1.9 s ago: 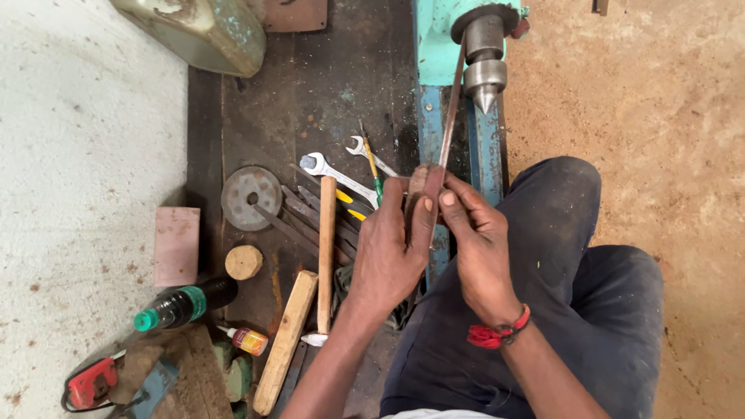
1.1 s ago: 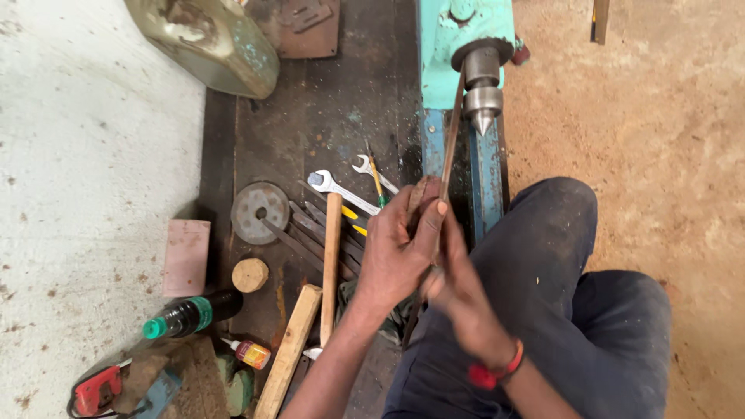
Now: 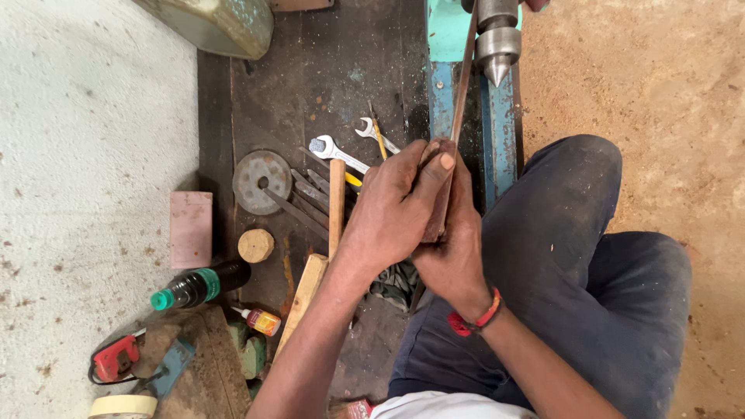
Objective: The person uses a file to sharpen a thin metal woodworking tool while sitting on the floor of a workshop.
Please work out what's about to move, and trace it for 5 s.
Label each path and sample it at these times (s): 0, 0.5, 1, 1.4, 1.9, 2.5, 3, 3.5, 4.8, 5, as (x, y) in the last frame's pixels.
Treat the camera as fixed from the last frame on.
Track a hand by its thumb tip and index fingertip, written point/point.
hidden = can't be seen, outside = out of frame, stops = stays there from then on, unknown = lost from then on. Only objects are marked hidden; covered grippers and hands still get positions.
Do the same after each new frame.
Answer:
long thin metal blade: (459, 116) (460, 121) (459, 146) (456, 151) (455, 148) (448, 149) (496, 162) (604, 97) (545, 37) outside
folded reddish-brown sandpaper: (440, 204) (445, 144) (456, 101) (460, 63) (448, 85) (426, 136) (466, 166) (562, 180) outside outside
left hand: (447, 152)/(430, 174) (460, 125)/(444, 135) (478, 87)/(456, 112) (477, 51)/(460, 83) (471, 76)/(454, 93) (412, 113)/(436, 119) (463, 154)/(486, 122) (557, 156)/(574, 151) (481, 109)/(545, 138) (531, 119)/(562, 159)
right hand: (405, 218)/(444, 145) (411, 224)/(467, 143) (428, 232)/(467, 149) (425, 233)/(468, 151) (424, 235)/(468, 152) (415, 242)/(453, 163) (451, 229)/(520, 132) (603, 146)/(619, 84) outside outside

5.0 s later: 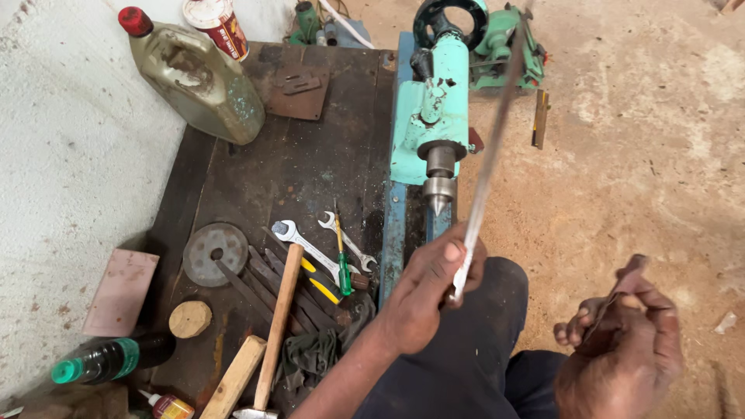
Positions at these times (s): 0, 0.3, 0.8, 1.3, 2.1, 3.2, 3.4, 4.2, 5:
long thin metal blade: (489, 161) (486, 192) (475, 274) (510, 298) (511, 308) (508, 315) (514, 312) (513, 308) (506, 316)
folded reddish-brown sandpaper: (617, 297) (548, 299) (469, 318) (489, 317) (544, 302) (523, 312) (554, 292) (542, 291) (558, 287)
left hand: (448, 244)/(477, 275) (443, 264)/(451, 293) (429, 327)/(443, 335) (467, 325)/(474, 312) (466, 335)/(471, 320) (470, 338)/(474, 323) (472, 340)/(476, 326) (470, 337)/(480, 321) (463, 345)/(467, 328)
right hand: (636, 307)/(633, 287) (556, 291)/(548, 281) (471, 318)/(474, 300) (500, 327)/(499, 311) (548, 326)/(542, 326) (535, 327)/(530, 316) (552, 312)/(542, 299) (543, 324)/(536, 309) (559, 311)/(548, 298)

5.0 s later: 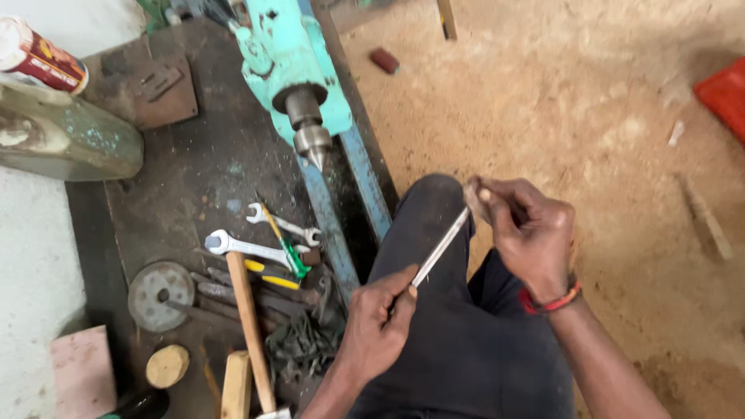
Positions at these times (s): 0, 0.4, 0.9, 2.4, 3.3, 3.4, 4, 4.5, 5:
long thin metal blade: (442, 246) (440, 242) (438, 243) (424, 226) (419, 226) (421, 223) (422, 228) stops
folded reddish-brown sandpaper: (476, 198) (433, 250) (435, 247) (495, 205) (450, 210) (451, 213) (459, 199) (455, 217) (450, 231)
left hand: (409, 291)/(411, 272) (409, 284)/(413, 267) (409, 281)/(411, 268) (406, 251)/(416, 267) (409, 246)/(418, 266) (411, 246)/(418, 265) (411, 250)/(420, 270) stops
right hand: (484, 221)/(471, 213) (477, 236)/(466, 231) (473, 234)/(465, 231) (475, 217)/(478, 180) (439, 200)/(432, 213) (441, 203)/(433, 212) (451, 197)/(435, 210) (447, 210)/(434, 219) (443, 211)/(437, 224)

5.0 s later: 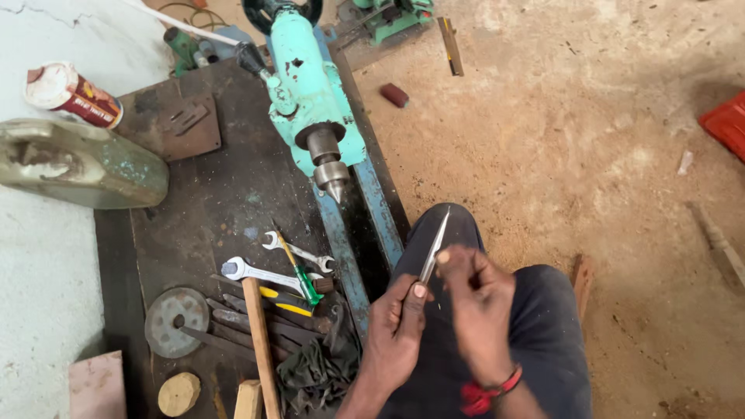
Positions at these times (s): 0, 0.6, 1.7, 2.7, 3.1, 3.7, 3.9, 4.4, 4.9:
long thin metal blade: (428, 265) (428, 264) (423, 261) (411, 251) (409, 257) (408, 257) (405, 254) (376, 231) (336, 196)
folded reddish-brown sandpaper: (456, 263) (456, 259) (447, 265) (441, 226) (440, 219) (439, 220) (434, 213) (425, 203) (436, 224)
left hand: (421, 284)/(432, 303) (421, 282)/(426, 304) (416, 276)/(424, 298) (404, 272)/(415, 292) (402, 277)/(413, 299) (401, 280)/(413, 300) (399, 271)/(412, 290) (364, 216)/(391, 224) (317, 174)/(353, 171)
right hand: (449, 244)/(443, 257) (450, 247)/(442, 258) (452, 240)/(441, 254) (433, 232)/(423, 241) (430, 219)/(427, 233) (429, 218)/(429, 237) (431, 210)/(426, 229) (415, 190)/(411, 196) (427, 192)/(427, 199)

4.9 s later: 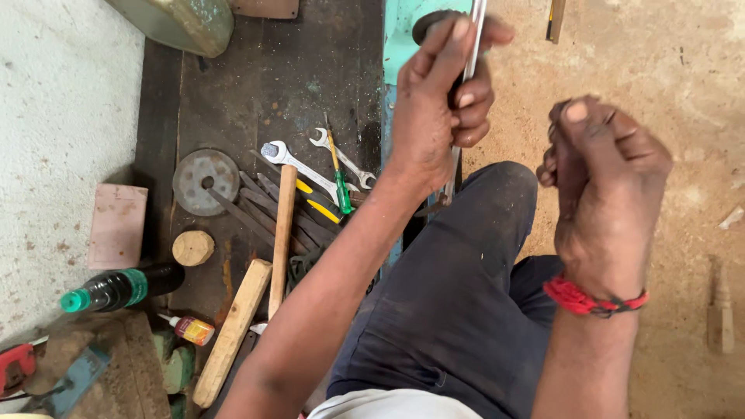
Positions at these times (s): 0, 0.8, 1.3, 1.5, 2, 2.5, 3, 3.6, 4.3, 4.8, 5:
long thin metal blade: (469, 72) (462, 132) (461, 136) (454, 124) (449, 115) (436, 121) (439, 135) (452, 129) (450, 147) (448, 134) (449, 144)
folded reddish-brown sandpaper: (568, 145) (488, 111) (488, 114) (504, 107) (474, 100) (458, 162) (466, 104) (478, 130) (477, 181) (471, 102) (478, 167)
left hand: (464, 33)/(503, 48) (445, 122)/(464, 154) outside/(504, 15) outside/(469, 20) outside/(460, 19) outside/(448, 23) outside/(462, 31) outside/(456, 37) outside/(448, 43) outside/(450, 39) outside/(442, 50)
right hand: (582, 103)/(568, 114) (479, 98)/(470, 110) (473, 108)/(468, 115) (516, 88)/(497, 102) (464, 94)/(466, 98) (452, 130)/(465, 156) (459, 108)/(473, 142) (465, 128)/(477, 167) (464, 150)/(470, 188) (463, 102)/(477, 127) (457, 134)/(466, 161)

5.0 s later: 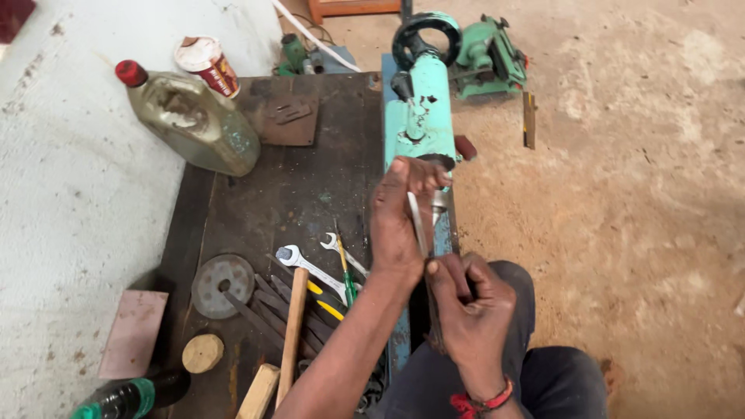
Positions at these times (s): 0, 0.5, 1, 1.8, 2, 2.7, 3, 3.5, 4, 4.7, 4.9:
long thin metal blade: (425, 258) (422, 255) (420, 259) (416, 258) (411, 255) (414, 262) (412, 260) (408, 260) (403, 256) (384, 243) (377, 242)
folded reddish-brown sandpaper: (452, 275) (440, 235) (443, 261) (444, 281) (429, 218) (435, 241) (439, 256) (424, 216) (426, 239) (421, 284) (419, 287)
left hand: (396, 162)/(414, 191) (396, 163)/(411, 194) (391, 159)/(406, 188) (385, 162)/(405, 189) (386, 161)/(410, 186) (385, 167)/(402, 196) (384, 163)/(401, 191) (374, 155)/(391, 188) (365, 156)/(388, 185) (354, 157)/(376, 182) (337, 148)/(365, 179)
right hand: (432, 248)/(442, 270) (430, 232)/(451, 261) (428, 244)/(448, 272) (427, 252)/(448, 280) (424, 221)/(439, 243) (422, 238)/(442, 265) (427, 251)/(441, 277) (418, 218)/(442, 243) (412, 232)/(437, 258) (414, 275)/(428, 297) (413, 274)/(436, 302)

